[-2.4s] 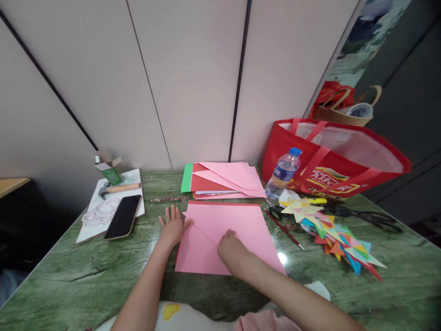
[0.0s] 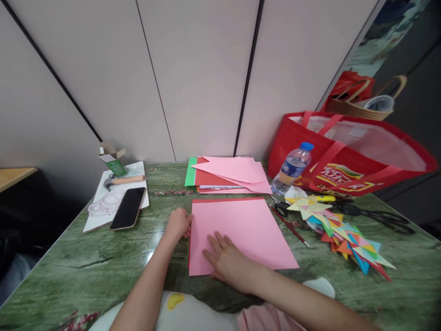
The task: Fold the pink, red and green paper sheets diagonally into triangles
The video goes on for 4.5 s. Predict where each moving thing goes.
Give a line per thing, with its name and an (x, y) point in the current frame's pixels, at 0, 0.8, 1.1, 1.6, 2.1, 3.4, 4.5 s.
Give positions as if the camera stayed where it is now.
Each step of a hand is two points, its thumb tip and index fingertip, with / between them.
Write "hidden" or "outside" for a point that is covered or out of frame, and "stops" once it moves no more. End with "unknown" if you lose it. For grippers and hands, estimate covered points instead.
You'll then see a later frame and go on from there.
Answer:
pink paper sheet: (238, 234) (237, 228) (240, 226) (244, 225) (242, 225) (242, 222) (241, 221)
left hand: (197, 221)/(193, 221) (191, 207)/(193, 211) (203, 215)/(212, 207) (209, 223)/(218, 211) (207, 227)/(213, 211) stops
right hand: (211, 276)/(204, 252) (235, 218)/(241, 226) (244, 213)/(248, 220) (244, 210)/(245, 207) (243, 211)/(242, 211) (244, 210)/(242, 208) (244, 209)/(241, 205)

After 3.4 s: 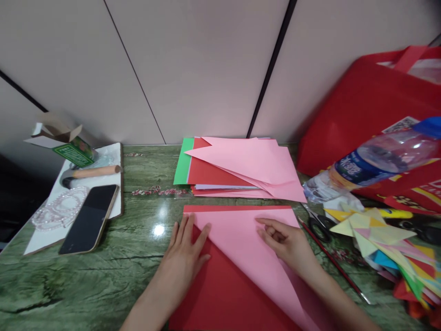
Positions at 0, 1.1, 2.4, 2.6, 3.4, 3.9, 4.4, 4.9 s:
left hand: (202, 249)/(210, 225) (203, 249)/(208, 225) (202, 249)/(210, 225) (203, 250)/(209, 224) (203, 249)/(206, 222) (204, 250)/(206, 223) (203, 250)/(205, 224) (204, 252)/(201, 221)
right hand: (259, 231)/(255, 222) (260, 229)/(254, 217) (260, 230)/(254, 217) (260, 230)/(254, 218) (260, 229)/(253, 219) (260, 228)/(253, 215) (262, 229)/(254, 217) (258, 240)/(252, 223)

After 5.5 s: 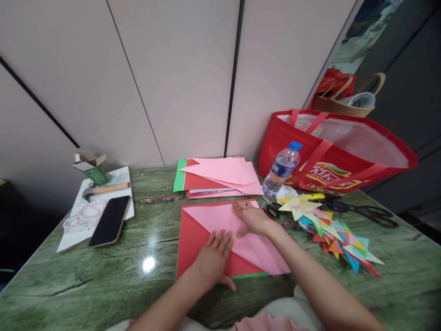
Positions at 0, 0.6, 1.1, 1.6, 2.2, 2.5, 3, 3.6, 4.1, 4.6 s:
pink paper sheet: (236, 232) (236, 231) (236, 230) (236, 230) (234, 232) (240, 228) (237, 221) (229, 149) (230, 171) (230, 171)
red paper sheet: (196, 242) (196, 242) (196, 242) (196, 242) (196, 242) (196, 242) (196, 242) (196, 242) (226, 243) (226, 239)
left hand: (240, 293)/(235, 242) (211, 244)/(207, 218) (200, 234)/(188, 209) (247, 319)/(254, 262) (204, 234)/(204, 232) (191, 238)/(195, 226) (183, 256)/(191, 228) (196, 299)/(214, 242) (198, 271)/(206, 259) (201, 248)/(191, 257)
right hand: (240, 237)/(231, 212) (240, 235)/(232, 211) (239, 236)/(232, 212) (239, 237)/(231, 213) (237, 241)/(229, 224) (227, 254)/(216, 240) (233, 235)/(226, 237) (234, 163)/(221, 151) (214, 228)/(211, 223) (231, 283)/(221, 254)

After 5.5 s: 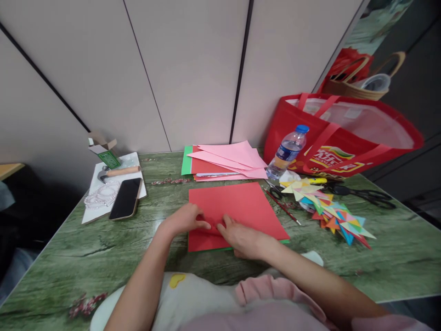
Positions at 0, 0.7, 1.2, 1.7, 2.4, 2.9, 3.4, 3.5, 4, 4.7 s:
red paper sheet: (233, 213) (233, 212) (232, 213) (232, 211) (230, 197) (223, 167) (223, 175) (224, 182) (227, 211) (234, 216)
green paper sheet: hidden (225, 249) (222, 246) (220, 245) (214, 214) (215, 183) (214, 188) (223, 179) stops
left hand: (210, 227)/(202, 227) (210, 226)/(203, 226) (210, 226)/(203, 226) (209, 223)/(203, 222) (180, 182)/(187, 188) (233, 261)/(250, 244) (234, 239)/(242, 232) (235, 236)/(242, 227) (239, 246)/(239, 245) (195, 233)/(203, 201)
right hand: (237, 245)/(223, 233) (240, 243)/(226, 235) (242, 244)/(226, 235) (239, 241)/(223, 233) (236, 215)/(233, 220) (234, 180)/(227, 179) (240, 188)/(228, 184) (239, 194)/(228, 192) (232, 230)/(231, 234) (230, 260)/(216, 224)

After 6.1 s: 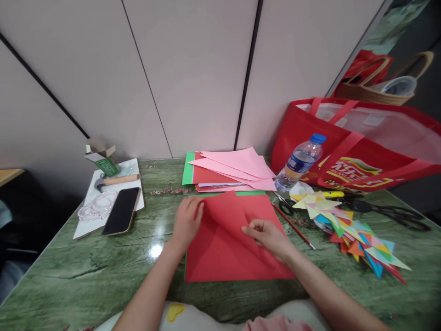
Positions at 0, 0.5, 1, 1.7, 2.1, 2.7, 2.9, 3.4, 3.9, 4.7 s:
red paper sheet: (233, 221) (238, 225) (241, 222) stops
left hand: (201, 205)/(204, 200) (206, 219)/(220, 208) (211, 216)/(224, 206) (209, 219)/(228, 207) (202, 225)/(225, 210) (197, 226)/(217, 206) (197, 224)/(215, 204) (197, 221)/(213, 204) (198, 219)/(210, 205) (202, 218)/(210, 204)
right hand: (240, 229)/(252, 236) (242, 220)/(245, 211) (243, 208)/(244, 210) (244, 203)/(247, 201) (247, 210)/(243, 206) (246, 207)/(243, 208) (245, 207)/(242, 209) (245, 209)/(242, 209) (246, 208)/(243, 207) (247, 208)/(242, 205)

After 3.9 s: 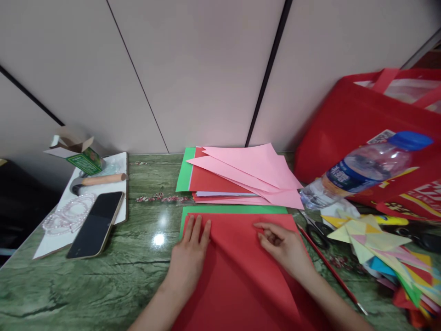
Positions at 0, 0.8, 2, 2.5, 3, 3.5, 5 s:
left hand: (192, 243)/(209, 223) (198, 241)/(210, 222) (195, 240)/(210, 222) (195, 241)/(210, 221) (193, 242)/(210, 222) (200, 238)/(210, 223) (208, 244)/(211, 221)
right hand: (259, 234)/(254, 229) (261, 234)/(253, 227) (263, 231)/(253, 222) (263, 230)/(256, 216) stops

